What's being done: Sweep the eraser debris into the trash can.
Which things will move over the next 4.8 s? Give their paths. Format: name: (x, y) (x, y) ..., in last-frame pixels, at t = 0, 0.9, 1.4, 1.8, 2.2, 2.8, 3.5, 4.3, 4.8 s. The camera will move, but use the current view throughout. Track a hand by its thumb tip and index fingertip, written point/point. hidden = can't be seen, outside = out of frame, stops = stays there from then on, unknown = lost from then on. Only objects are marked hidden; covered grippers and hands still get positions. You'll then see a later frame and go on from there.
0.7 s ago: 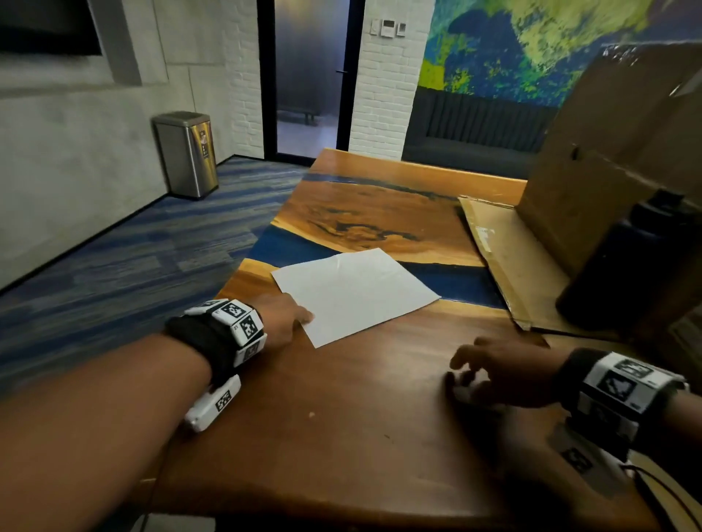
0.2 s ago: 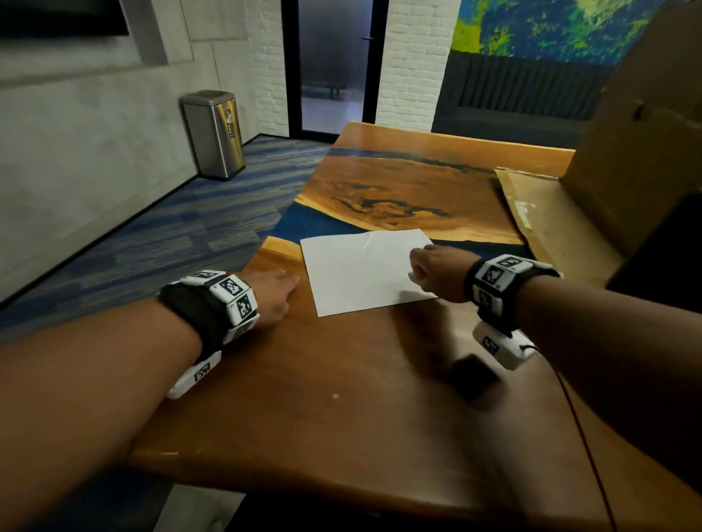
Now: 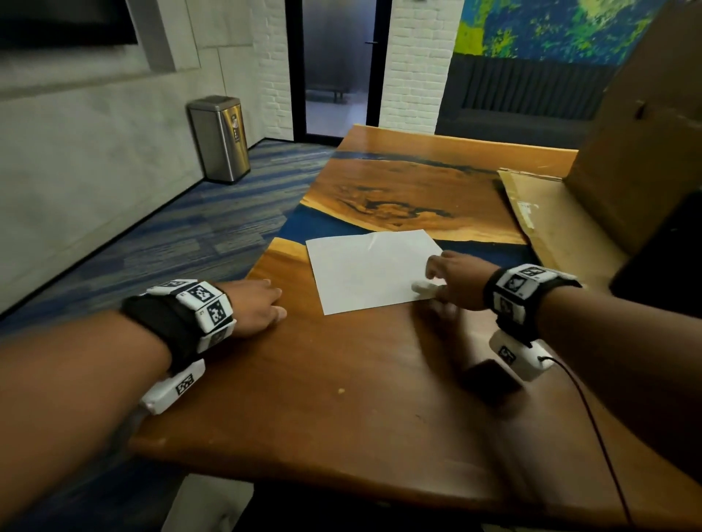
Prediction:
white plastic trash can: (208, 506) (208, 506) (208, 506) (208, 506) (208, 506) (208, 506) (208, 506) (208, 506) outside
left hand: (288, 307)/(278, 286) (374, 388)/(360, 349) (360, 409)/(354, 379) (380, 449)/(359, 375) (282, 421)/(248, 368) (331, 466)/(308, 387) (370, 387)/(342, 374) (144, 412)/(145, 403) outside
right hand: (432, 287)/(431, 279) (382, 398)/(371, 371) (394, 396)/(391, 359) (425, 421)/(434, 381) (518, 447)/(543, 405) (369, 484)/(392, 415) (375, 465)/(373, 406) (426, 461)/(436, 375) (428, 520)/(453, 412)

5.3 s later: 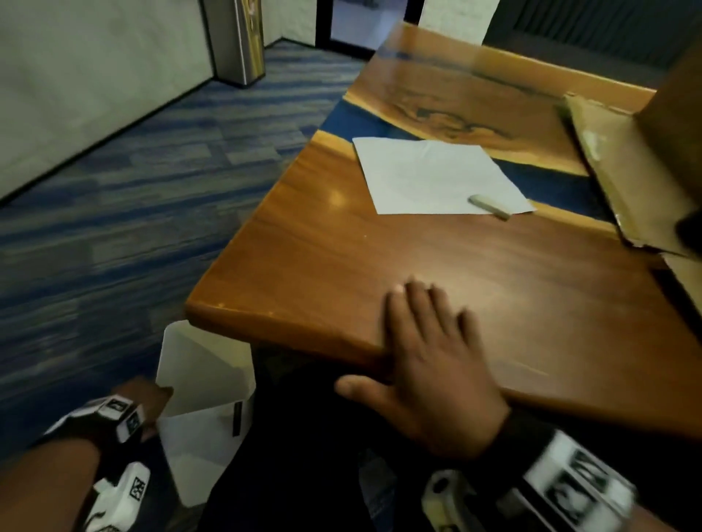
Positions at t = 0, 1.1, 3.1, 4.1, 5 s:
white plastic trash can: (205, 406) (119, 473) (186, 397) (140, 434) (128, 439)
left hand: (168, 390)/(157, 410) (110, 366)/(87, 395) (138, 374)/(106, 386) (128, 367)/(110, 385) (125, 363)/(112, 374)
right hand: (338, 382)/(393, 286) (328, 337)/(371, 289) (477, 323)/(503, 294) (220, 273)/(257, 248) (194, 279)/(220, 258)

